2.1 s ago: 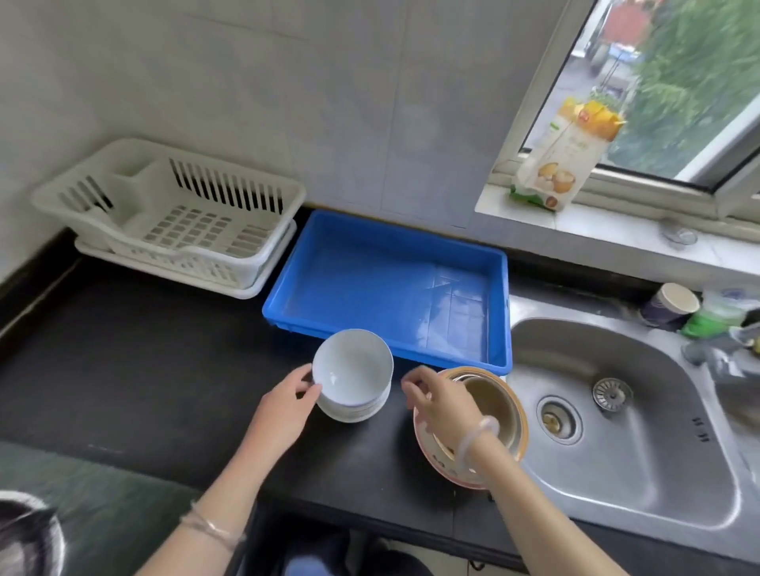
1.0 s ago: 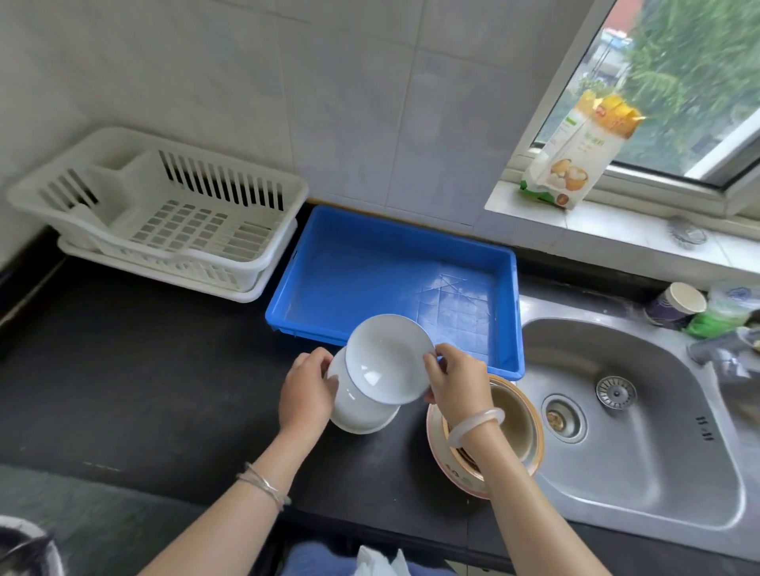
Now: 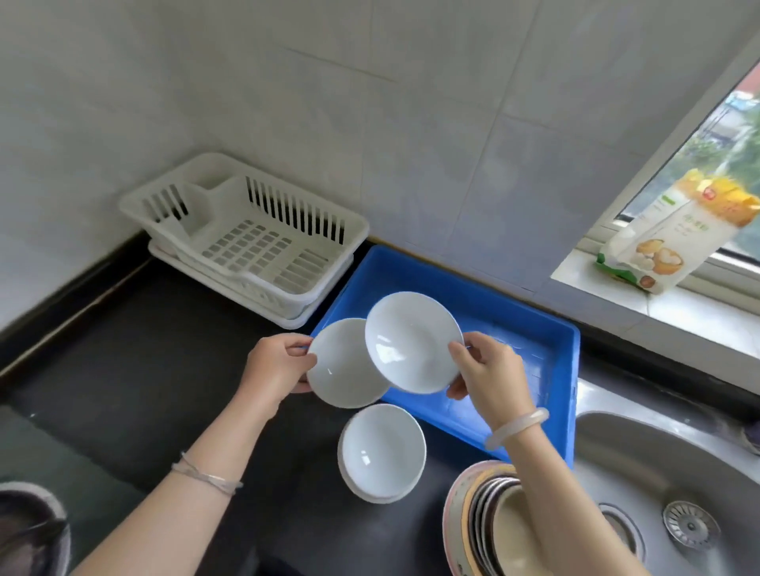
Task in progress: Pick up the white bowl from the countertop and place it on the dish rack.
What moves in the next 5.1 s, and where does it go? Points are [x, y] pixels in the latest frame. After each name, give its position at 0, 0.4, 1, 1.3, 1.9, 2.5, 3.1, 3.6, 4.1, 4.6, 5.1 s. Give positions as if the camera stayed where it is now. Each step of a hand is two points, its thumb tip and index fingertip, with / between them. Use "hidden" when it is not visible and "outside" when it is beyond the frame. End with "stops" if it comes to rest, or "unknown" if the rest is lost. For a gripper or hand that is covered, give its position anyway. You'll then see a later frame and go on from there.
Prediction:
white bowl with blue rim: [413, 342] [313, 226] [277, 197] [275, 186] [238, 188] [181, 199] [136, 270] [132, 290] [122, 287] [112, 285] [112, 286]
white bowl: [347, 362] [245, 253] [232, 220] [236, 219] [225, 223] [158, 246] [75, 321] [56, 339] [56, 338] [51, 336] [49, 335]
left hand: [313, 356]/[316, 338] [212, 262]/[207, 250] [199, 218]/[200, 205] [205, 218]/[204, 204] [193, 214]/[191, 200] [121, 249]/[114, 234] [47, 340]/[30, 331] [36, 361]/[13, 352] [36, 360]/[29, 360] [37, 360]/[31, 358] [107, 356]/[108, 349]
right hand: [457, 347]/[447, 358] [348, 235]/[341, 242] [299, 215]/[295, 220] [303, 206]/[294, 206] [273, 203]/[268, 206] [224, 210]/[214, 214] [170, 271]/[170, 271] [155, 303]/[162, 302] [148, 291]/[152, 290] [132, 299]/[142, 297] [158, 296]/[152, 305]

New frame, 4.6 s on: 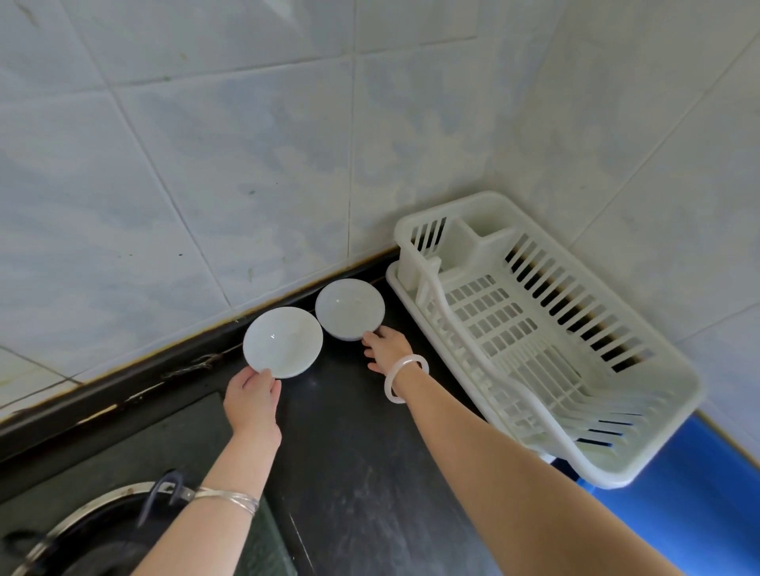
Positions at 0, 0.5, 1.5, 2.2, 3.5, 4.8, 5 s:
white bowl: hidden hidden outside outside [414, 409] [390, 368] [390, 367]
white bowl: hidden hidden hidden outside [314, 421] [318, 411] [320, 411]
left hand: [267, 371]/[260, 361] [337, 416]/[335, 398] outside outside [281, 449]/[276, 426] [296, 444]/[286, 428] [295, 443]/[285, 429]
right hand: [364, 335]/[367, 330] [429, 386]/[412, 387] outside outside [453, 420]/[446, 414] [412, 394]/[425, 370] [411, 393]/[420, 372]

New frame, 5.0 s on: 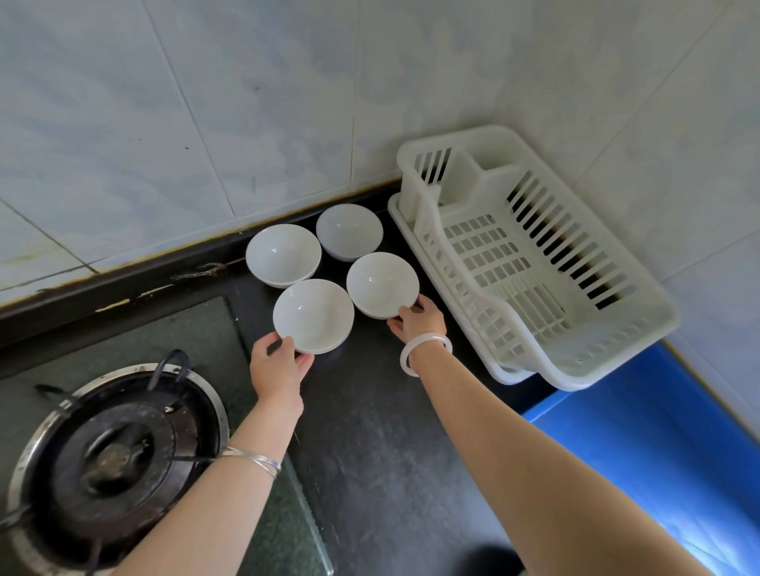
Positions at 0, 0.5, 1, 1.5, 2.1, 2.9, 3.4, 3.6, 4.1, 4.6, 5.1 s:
white bowl: outside outside outside outside outside [504, 464] [431, 368] [425, 363] [418, 352] stops
larger white bowl: hidden hidden hidden hidden outside [394, 430] [331, 382] [334, 383] [336, 382] [336, 381] [331, 374]
left hand: [289, 339]/[281, 329] [307, 364]/[296, 351] [474, 520]/[480, 508] outside/[525, 572] outside/[520, 574] [365, 471]/[354, 430] [296, 420]/[288, 391] [299, 421]/[291, 391] [305, 421]/[297, 393] [305, 423]/[299, 402] [404, 513]/[407, 493]
right hand: [400, 310]/[411, 295] [414, 336]/[407, 327] [576, 530]/[552, 523] outside outside [561, 504]/[563, 498] [469, 389]/[471, 385] [458, 386]/[464, 380] [446, 375]/[453, 371] [439, 385]/[448, 370] [532, 488]/[511, 479]

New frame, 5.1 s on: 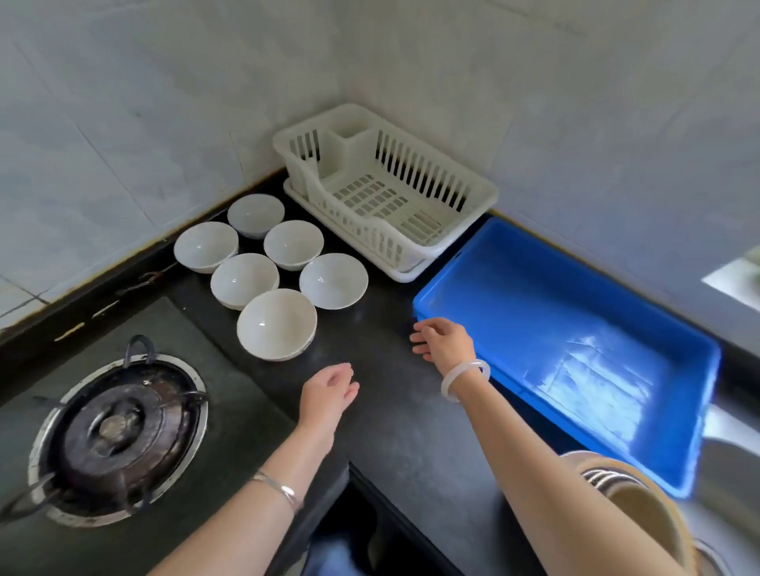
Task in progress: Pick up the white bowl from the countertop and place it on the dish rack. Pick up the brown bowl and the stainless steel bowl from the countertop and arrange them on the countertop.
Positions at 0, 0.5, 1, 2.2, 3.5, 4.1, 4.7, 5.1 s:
brown bowl: [639, 514] [639, 514] [634, 543] [687, 567] [407, 339] [380, 332] [375, 326] [375, 327]
brown bowl: hidden hidden hidden [605, 541] [343, 378] [334, 375] stops
left hand: [347, 373]/[350, 366] [601, 473]/[596, 463] [611, 497]/[619, 479] [614, 502]/[613, 507] [307, 377]/[309, 381] [297, 379]/[300, 382] [295, 374]/[298, 370] [320, 377]/[324, 362]
right hand: [428, 327]/[414, 327] [682, 500]/[669, 490] [678, 558]/outside outside [437, 345]/[436, 341] [405, 338]/[407, 333] [402, 335]/[402, 330] [431, 342]/[423, 339]

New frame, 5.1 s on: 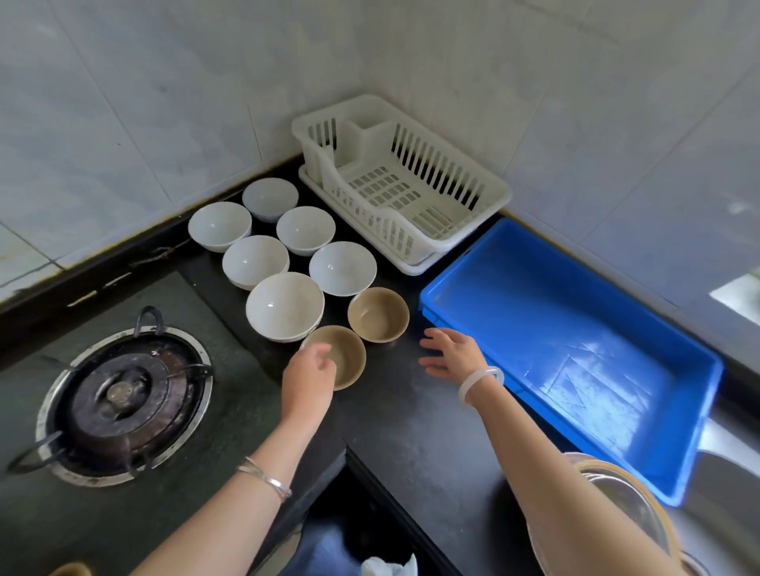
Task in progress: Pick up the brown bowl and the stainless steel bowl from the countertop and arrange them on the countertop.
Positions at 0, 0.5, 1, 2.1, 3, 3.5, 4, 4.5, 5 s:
stainless steel bowl: [623, 505] [623, 505] [639, 548] [700, 540] [459, 372] [436, 367] [427, 358] stops
stainless steel bowl: hidden hidden hidden [582, 474] [395, 420] [382, 419] [377, 411] [377, 411] [366, 405]
left hand: [322, 359]/[328, 344] [546, 427]/[547, 418] [589, 487]/[605, 474] [579, 455]/[580, 456] [363, 410]/[362, 396] [349, 411]/[354, 399] [341, 405]/[344, 400] [335, 408]/[336, 395] [469, 417]/[473, 407]
right hand: [434, 332]/[425, 330] [620, 458]/[605, 455] [654, 547]/[663, 559] [722, 554]/[732, 560] [492, 383]/[493, 383] [467, 380]/[469, 377] [455, 373]/[457, 369] [463, 379]/[461, 375] [586, 464]/[574, 460]

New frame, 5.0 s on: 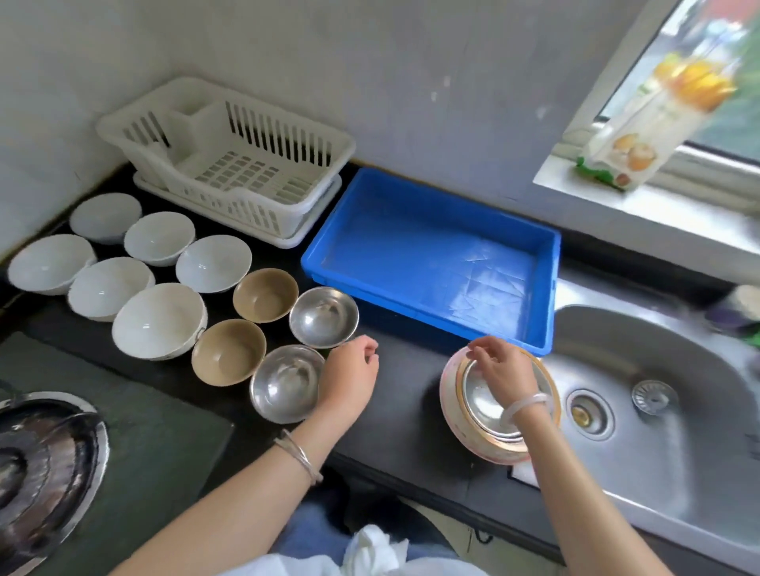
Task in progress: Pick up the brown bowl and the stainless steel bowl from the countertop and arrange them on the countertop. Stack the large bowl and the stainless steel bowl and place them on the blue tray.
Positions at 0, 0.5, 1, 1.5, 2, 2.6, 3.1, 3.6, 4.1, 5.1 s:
stainless steel bowl: [493, 400] [493, 400] [512, 396] [531, 394] [549, 393] [558, 364] [448, 329] [402, 338] [397, 339] [393, 337]
larger stainless steel bowl: hidden hidden hidden [482, 407] [496, 413] [497, 369] [393, 380] [372, 412] stops
left hand: [370, 350]/[374, 341] [477, 383]/[483, 352] [482, 385]/[474, 360] [470, 379]/[474, 362] [486, 357]/[488, 351] [473, 328]/[474, 330] [357, 348]/[364, 342] [342, 370]/[349, 367] [345, 367]/[356, 368] [367, 356]/[375, 349]
right hand: [474, 348]/[466, 350] [523, 411]/[554, 402] [545, 411]/[556, 393] [566, 396]/[568, 402] [586, 401]/[590, 410] [590, 377]/[590, 374] [474, 336]/[476, 332] [447, 347]/[437, 345] [435, 346]/[431, 346] [457, 337]/[454, 323]

